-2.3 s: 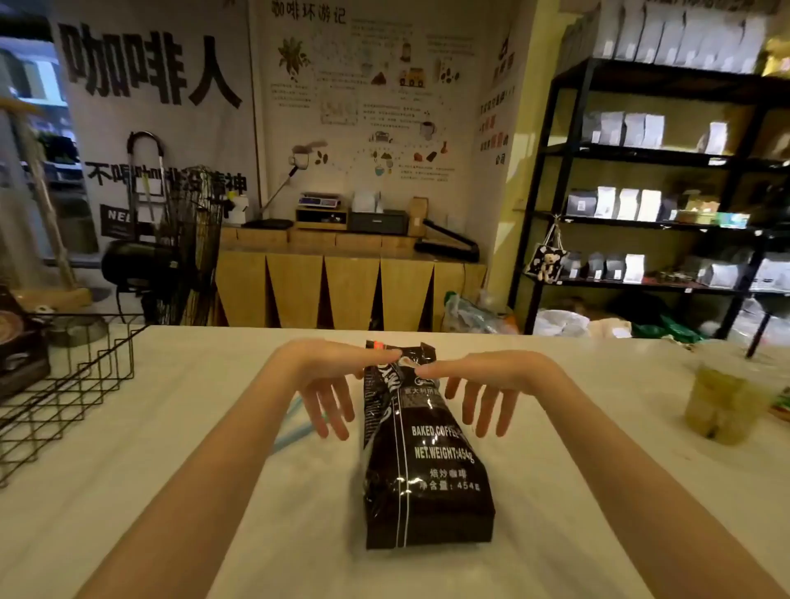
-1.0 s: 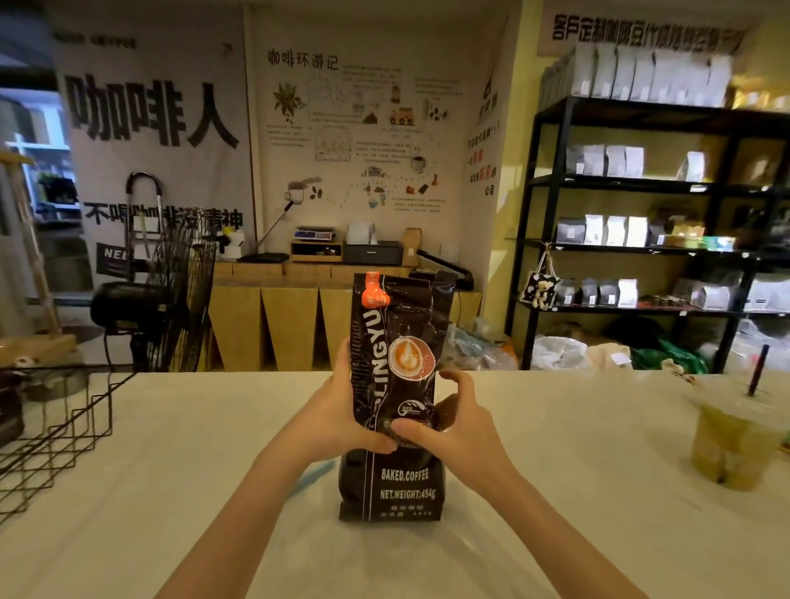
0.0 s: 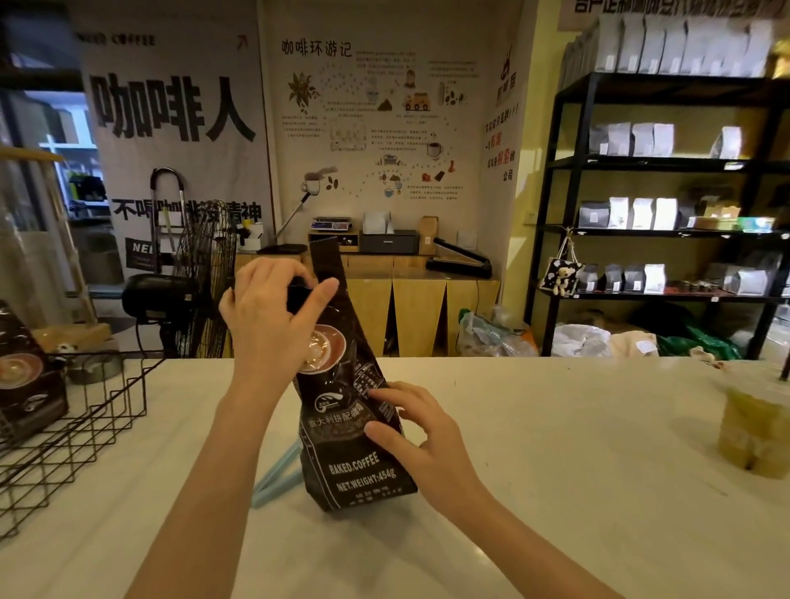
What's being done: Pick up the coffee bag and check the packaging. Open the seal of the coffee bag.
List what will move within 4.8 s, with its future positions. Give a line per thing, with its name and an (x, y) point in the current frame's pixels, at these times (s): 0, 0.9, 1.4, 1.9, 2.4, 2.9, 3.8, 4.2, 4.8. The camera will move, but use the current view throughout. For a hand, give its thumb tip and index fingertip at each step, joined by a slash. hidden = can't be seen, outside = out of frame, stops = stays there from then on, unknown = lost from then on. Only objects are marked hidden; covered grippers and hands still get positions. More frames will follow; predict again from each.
dark brown coffee bag: (343, 393) (297, 388) (294, 385) (289, 397) (289, 404) (313, 393) (408, 381) (452, 400) (496, 413)
left hand: (335, 278)/(314, 285) (235, 284)/(221, 272) (229, 281)/(218, 272) (276, 267)/(225, 257) (241, 253)/(218, 269) (261, 252)/(224, 235) (421, 407)/(386, 343) (450, 414)/(424, 370) (454, 429)/(443, 374)
right hand: (363, 423)/(366, 392) (341, 413)/(344, 389) (339, 412)/(352, 375) (306, 426)/(324, 372) (333, 402)/(327, 389) (363, 391)/(355, 381) (443, 304)/(449, 271) (453, 343)/(447, 336) (504, 346)/(492, 339)

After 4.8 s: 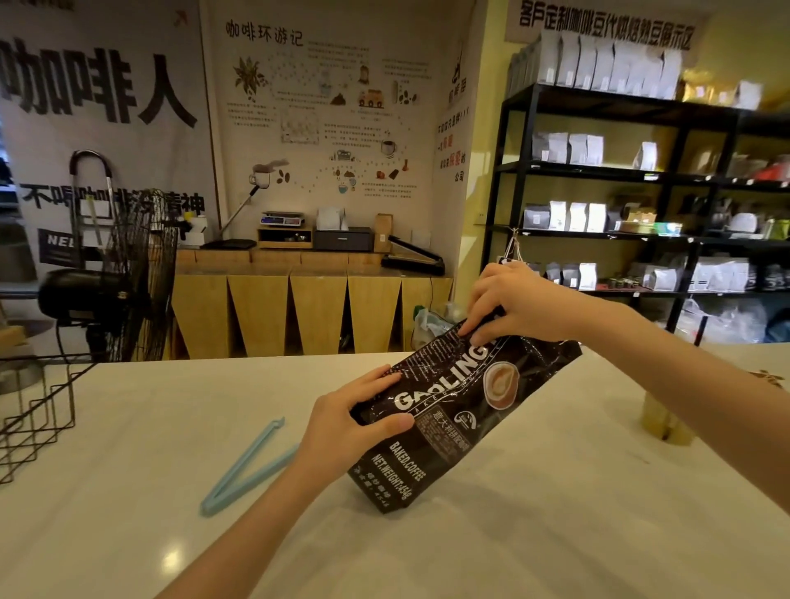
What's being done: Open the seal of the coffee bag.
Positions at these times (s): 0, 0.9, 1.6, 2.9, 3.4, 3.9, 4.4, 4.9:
dark brown coffee bag: (454, 401) (432, 395) (448, 403) (451, 411) (422, 403) (423, 398) (409, 401) (370, 398)
left hand: (415, 419)/(404, 367) (410, 394)/(398, 380) (446, 397)/(429, 364) (402, 388)/(410, 385) (446, 396)/(407, 342) (422, 369)/(422, 343) (408, 356)/(378, 335) (350, 342)/(359, 340)
right hand: (461, 338)/(450, 331) (417, 307)/(421, 309) (448, 303)/(447, 292) (470, 310)/(461, 313) (392, 306)/(408, 305) (370, 296)/(410, 306) (336, 299)/(382, 301) (419, 270)/(469, 229)

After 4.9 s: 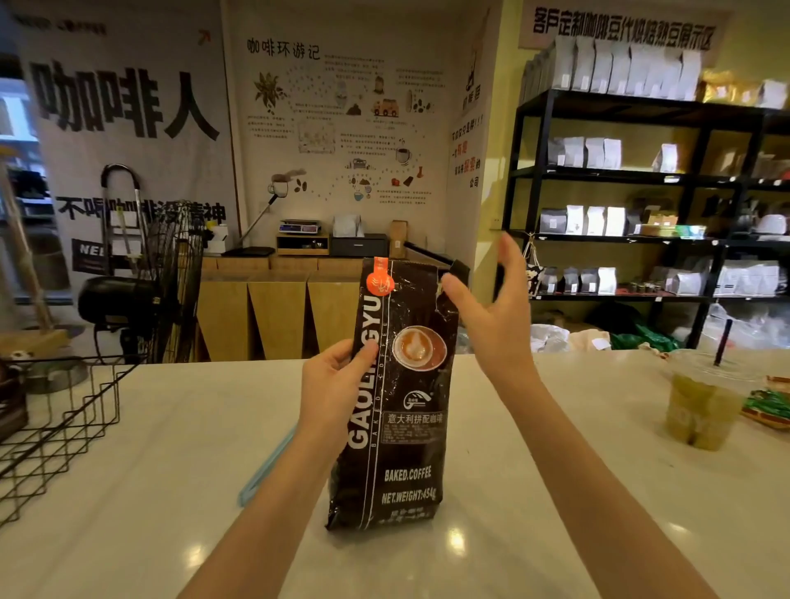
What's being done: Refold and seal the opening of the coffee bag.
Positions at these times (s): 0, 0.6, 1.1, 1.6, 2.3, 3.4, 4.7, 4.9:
dark brown coffee bag: (397, 395) (383, 398) (382, 398) (378, 412) (373, 419) (370, 417) (378, 450) (377, 450)
left hand: (379, 342)/(387, 340) (387, 348)/(370, 329) (361, 324)/(367, 324) (351, 319)/(370, 322) (431, 247)/(412, 276) (423, 239)/(404, 272) (343, 340)/(349, 334) (340, 343)/(347, 349)
right hand: (444, 274)/(491, 235) (407, 347)/(401, 321) (418, 329)/(425, 343) (415, 324)/(410, 313) (406, 370)/(417, 344) (406, 343)/(407, 331) (406, 342)/(398, 333) (402, 338)/(403, 337)

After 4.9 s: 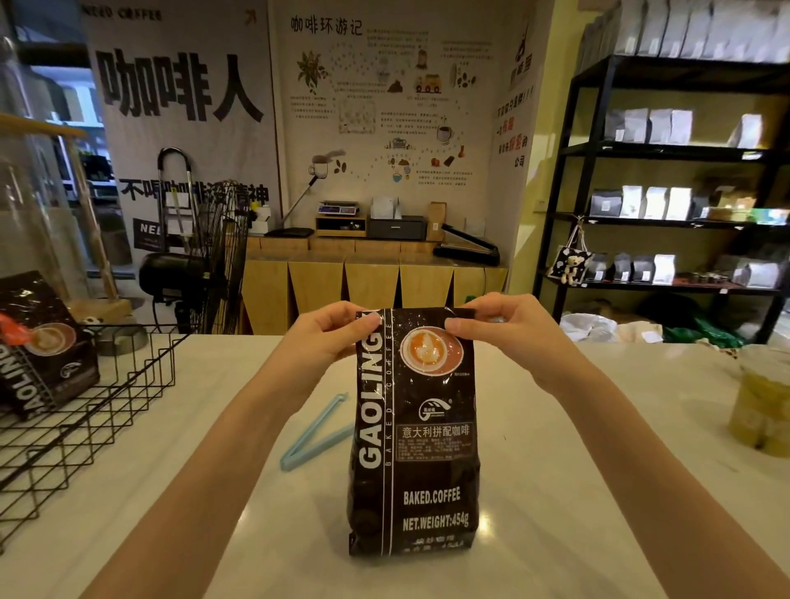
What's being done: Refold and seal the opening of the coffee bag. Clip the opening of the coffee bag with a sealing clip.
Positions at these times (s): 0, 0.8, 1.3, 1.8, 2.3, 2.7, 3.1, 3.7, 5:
light blue sealing clip: (316, 436) (316, 436) (322, 436) (377, 300) (415, 336) (427, 328) (429, 326) (451, 327) (433, 332)
left hand: (380, 319)/(386, 326) (377, 316)/(397, 325) (318, 459)/(308, 442) (337, 321)/(350, 316) (374, 325)/(378, 302) (388, 324)/(386, 311) (391, 326)/(385, 309) (429, 325)/(427, 287) (416, 359)/(341, 303)
right hand: (443, 317)/(445, 316) (446, 323)/(438, 326) (451, 322)/(443, 326) (453, 323)/(445, 329) (452, 323)/(442, 327) (460, 315)/(442, 309) (473, 327)/(464, 312) stops

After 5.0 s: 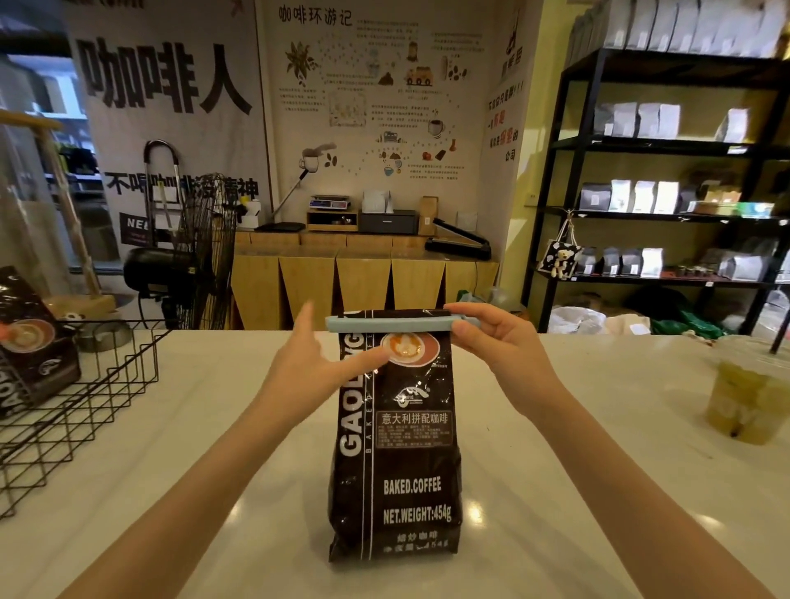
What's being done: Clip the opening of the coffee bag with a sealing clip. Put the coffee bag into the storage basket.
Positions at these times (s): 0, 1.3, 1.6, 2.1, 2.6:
dark brown coffee bag: (396, 432) outside outside outside outside
light blue sealing clip: (401, 324) outside outside outside outside
left hand: (395, 352)/(323, 297) outside outside outside outside
right hand: (453, 322)/(443, 306) outside outside outside outside

